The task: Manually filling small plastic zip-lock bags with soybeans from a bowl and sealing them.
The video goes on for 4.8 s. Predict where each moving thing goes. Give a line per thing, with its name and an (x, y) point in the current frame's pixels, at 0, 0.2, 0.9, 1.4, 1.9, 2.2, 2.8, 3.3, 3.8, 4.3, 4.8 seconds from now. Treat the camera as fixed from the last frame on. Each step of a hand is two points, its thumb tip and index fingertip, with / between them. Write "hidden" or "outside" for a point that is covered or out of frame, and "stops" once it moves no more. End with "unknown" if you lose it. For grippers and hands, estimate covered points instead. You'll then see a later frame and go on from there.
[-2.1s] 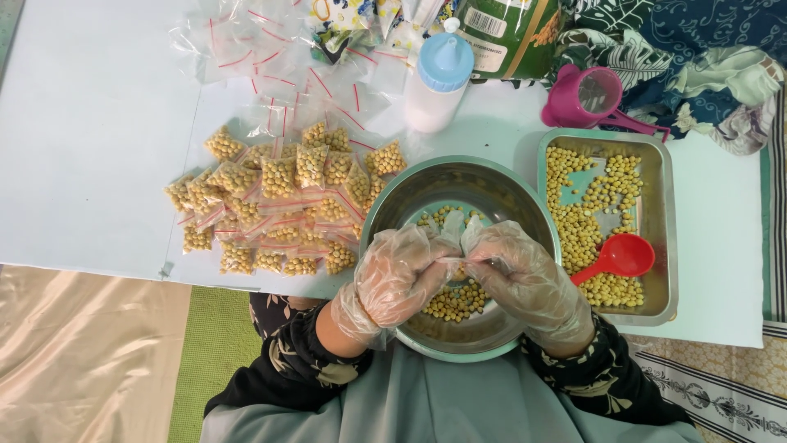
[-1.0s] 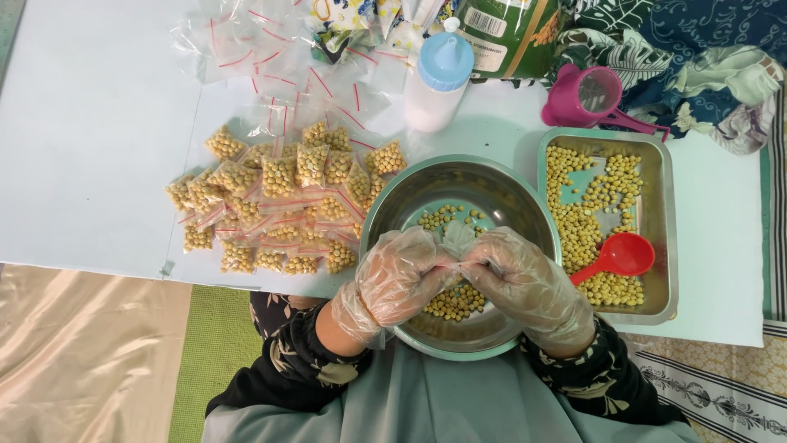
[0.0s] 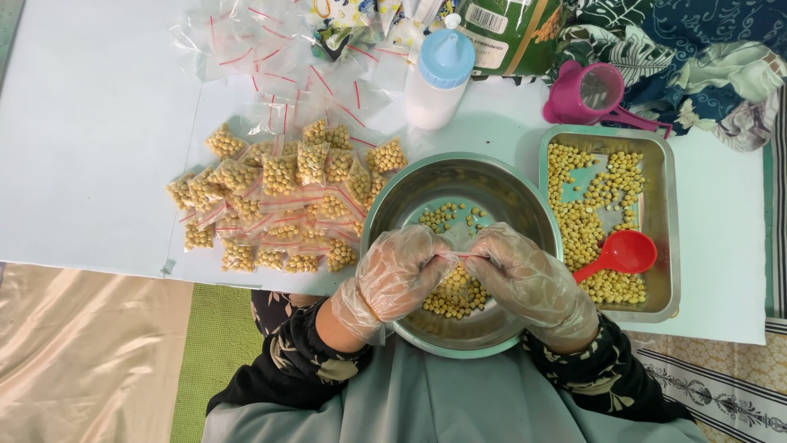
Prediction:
left hand: (441, 254)/(449, 256) (441, 253)/(450, 259) (442, 252)/(447, 257) (444, 255)/(452, 262) (445, 255)/(451, 259) (443, 248)/(448, 255) (449, 252)/(448, 258) (447, 263)/(446, 269) (443, 264)/(444, 262) (439, 250)/(433, 260) (440, 253)/(434, 264)

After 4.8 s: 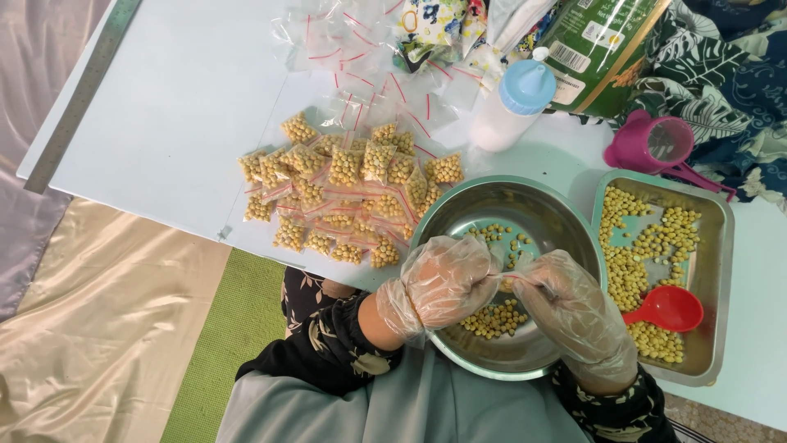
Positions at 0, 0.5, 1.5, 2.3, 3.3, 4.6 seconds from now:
small zip-lock bag filled with soybeans: (505, 282) (506, 288) (508, 278) (508, 287) (512, 285) (491, 307)
left hand: (494, 268)/(488, 277) (497, 284)/(496, 277) (492, 269)/(493, 274) (496, 286)/(496, 281) (504, 284)/(483, 277) (470, 314)/(467, 300)
right hand: (512, 283)/(516, 291) (512, 292)/(513, 281) (524, 281)/(525, 284) (516, 299)/(514, 284) (521, 294)/(521, 287) (508, 318)/(508, 308)

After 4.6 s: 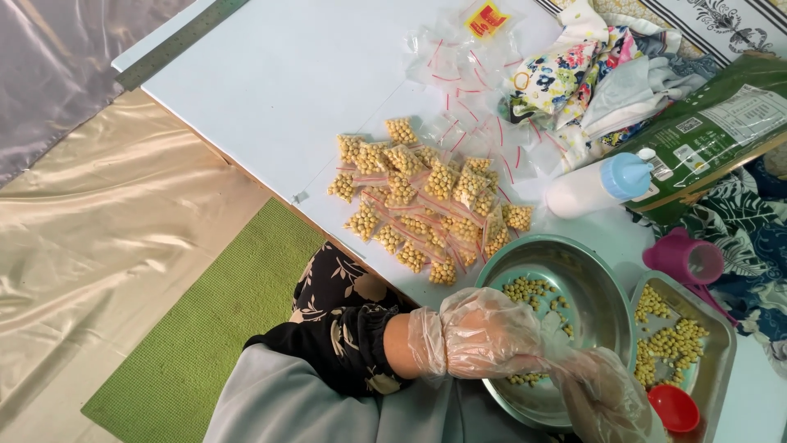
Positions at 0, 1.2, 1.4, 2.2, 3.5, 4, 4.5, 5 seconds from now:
small zip-lock bag filled with soybeans: (545, 362) (555, 191) (551, 193) (537, 202) stops
clear zip-lock bag with red strip: hidden hidden hidden hidden hidden (592, 209) (631, 308) (626, 329)
left hand: (534, 360)/(534, 347) (548, 181)/(548, 178) (532, 168)/(531, 171) (547, 282)/(556, 286) (495, 174)/(500, 140) (569, 217)/(573, 176) (620, 334)/(667, 286) (619, 343)/(672, 299)
right hand: (551, 378)/(556, 369) (579, 211)/(582, 201) (560, 192)/(561, 195) (566, 315)/(547, 298) (516, 170)/(517, 171) (599, 225)/(610, 226) (608, 334)/(633, 324) (604, 346)/(624, 333)

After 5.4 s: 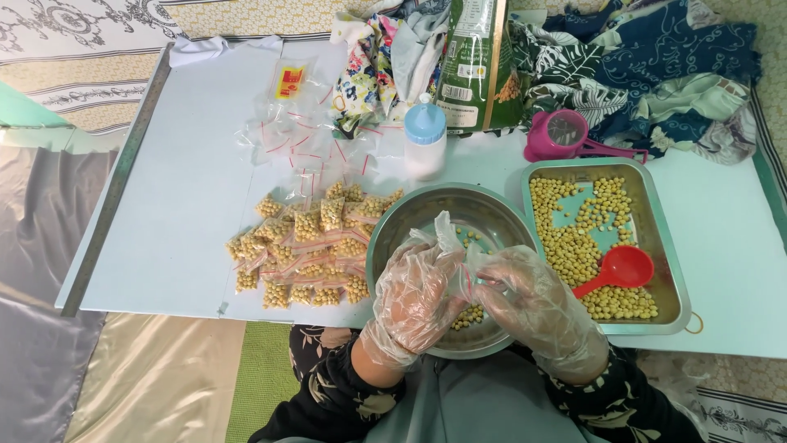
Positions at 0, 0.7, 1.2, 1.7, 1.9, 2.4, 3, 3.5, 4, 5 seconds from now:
clear zip-lock bag with red strip: (467, 279) (467, 279) (472, 286) (463, 283) (412, 269) (433, 290) (433, 285) (449, 299) (454, 306) (460, 312)
left hand: (478, 289)/(466, 248) (479, 290)/(458, 251) (478, 309)/(471, 261) (460, 298)/(446, 254) (426, 292)/(414, 248) (447, 314)/(439, 270) (451, 307)/(437, 265) (462, 321)/(459, 279) (468, 327)/(469, 286) (468, 332)/(475, 294)
right hand: (480, 281)/(480, 259) (476, 287)/(478, 272) (476, 290)/(481, 284) (484, 290)/(485, 283) (468, 327)/(478, 325) (479, 339)/(466, 319) (454, 332)/(451, 322) (483, 353)/(478, 328) (491, 351)/(483, 331) (496, 338)/(494, 326)

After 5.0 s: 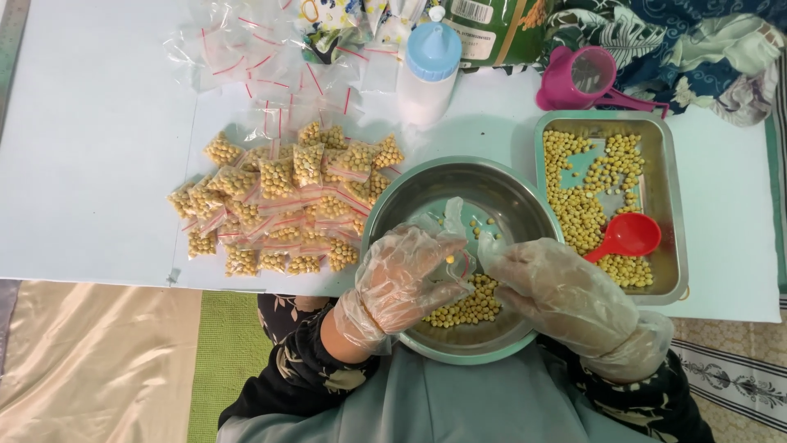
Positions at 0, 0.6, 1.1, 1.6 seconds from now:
right hand: (492, 291)/(488, 278) (481, 314)/(491, 287) (461, 301)/(471, 280) (505, 283)/(494, 270)

